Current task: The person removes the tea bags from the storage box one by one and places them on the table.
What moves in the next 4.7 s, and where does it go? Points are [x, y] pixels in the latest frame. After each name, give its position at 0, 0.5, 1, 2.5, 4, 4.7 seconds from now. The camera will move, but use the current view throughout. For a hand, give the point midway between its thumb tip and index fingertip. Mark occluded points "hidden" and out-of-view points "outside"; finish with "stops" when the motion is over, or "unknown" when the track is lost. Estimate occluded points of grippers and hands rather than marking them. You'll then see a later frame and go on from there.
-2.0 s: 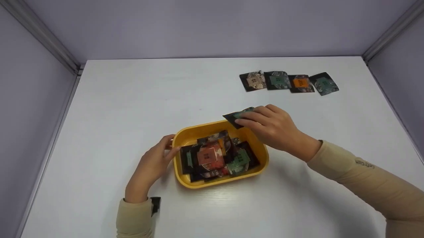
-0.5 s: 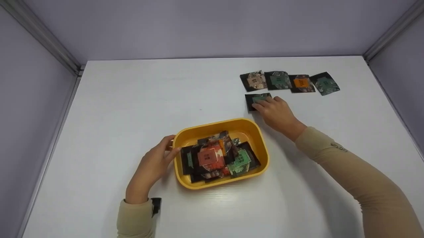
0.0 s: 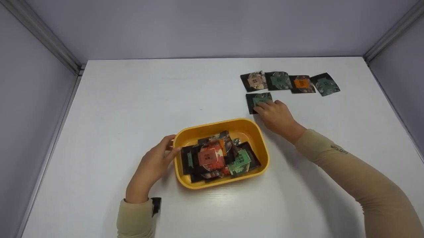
red-labeled tea bag: [209, 158] [209, 158] [209, 158] [208, 160] [227, 148] [253, 133]
right hand: [258, 109] [257, 107] [249, 116] [203, 165] [227, 152] [255, 130]

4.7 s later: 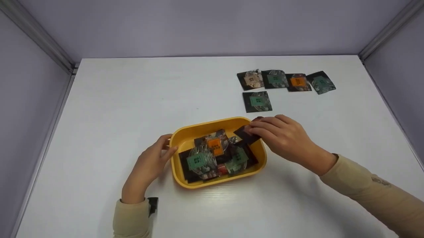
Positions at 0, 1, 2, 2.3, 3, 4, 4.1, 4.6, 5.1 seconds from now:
red-labeled tea bag: [250, 132] [282, 99] [278, 101] stops
right hand: [251, 129] [286, 97] [277, 103] [277, 105] [272, 104] [229, 134] [225, 136] [206, 156] [194, 164]

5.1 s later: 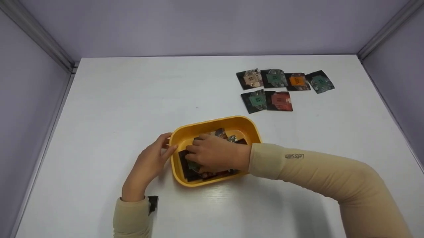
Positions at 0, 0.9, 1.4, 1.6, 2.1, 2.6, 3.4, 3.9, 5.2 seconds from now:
green-labeled tea bag: [194, 161] [192, 161] [202, 155] [207, 150] [222, 144] [246, 133] [280, 114] [294, 106] [301, 100]
right hand: [193, 163] [196, 163] [197, 164] [205, 159] [224, 149] [249, 136] [286, 114] [299, 107] [305, 104]

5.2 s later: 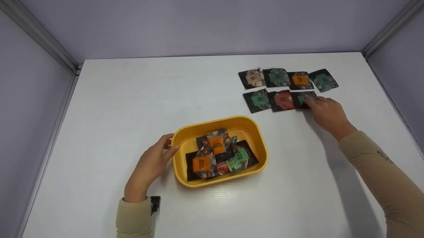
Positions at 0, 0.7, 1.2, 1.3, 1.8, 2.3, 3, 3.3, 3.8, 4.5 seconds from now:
right hand: [308, 103] [304, 108] [286, 121] [282, 123] [268, 127] [247, 144] [218, 154] [208, 158] [199, 168] [199, 167]

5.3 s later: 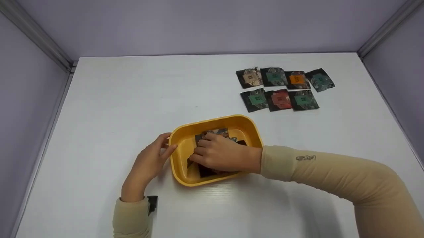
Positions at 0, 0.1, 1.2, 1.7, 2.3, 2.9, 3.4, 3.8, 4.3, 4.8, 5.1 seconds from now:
orange-labeled tea bag: [197, 160] [198, 159] [257, 135] [297, 119] [325, 106] [334, 103] [332, 97] [329, 98] stops
right hand: [197, 156] [198, 157] [258, 137] [300, 120] [323, 107] [337, 103] [336, 97] [330, 98] [327, 103] [328, 106] [324, 108]

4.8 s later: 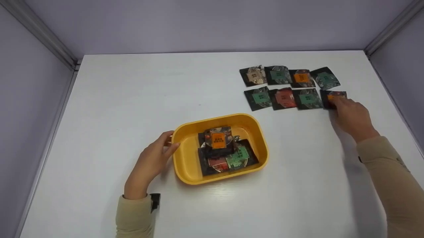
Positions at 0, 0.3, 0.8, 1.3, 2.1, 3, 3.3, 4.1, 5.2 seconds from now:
right hand: [333, 105] [329, 107] [304, 114] [276, 124] [241, 140] [216, 144] [213, 147] [213, 146] [222, 142]

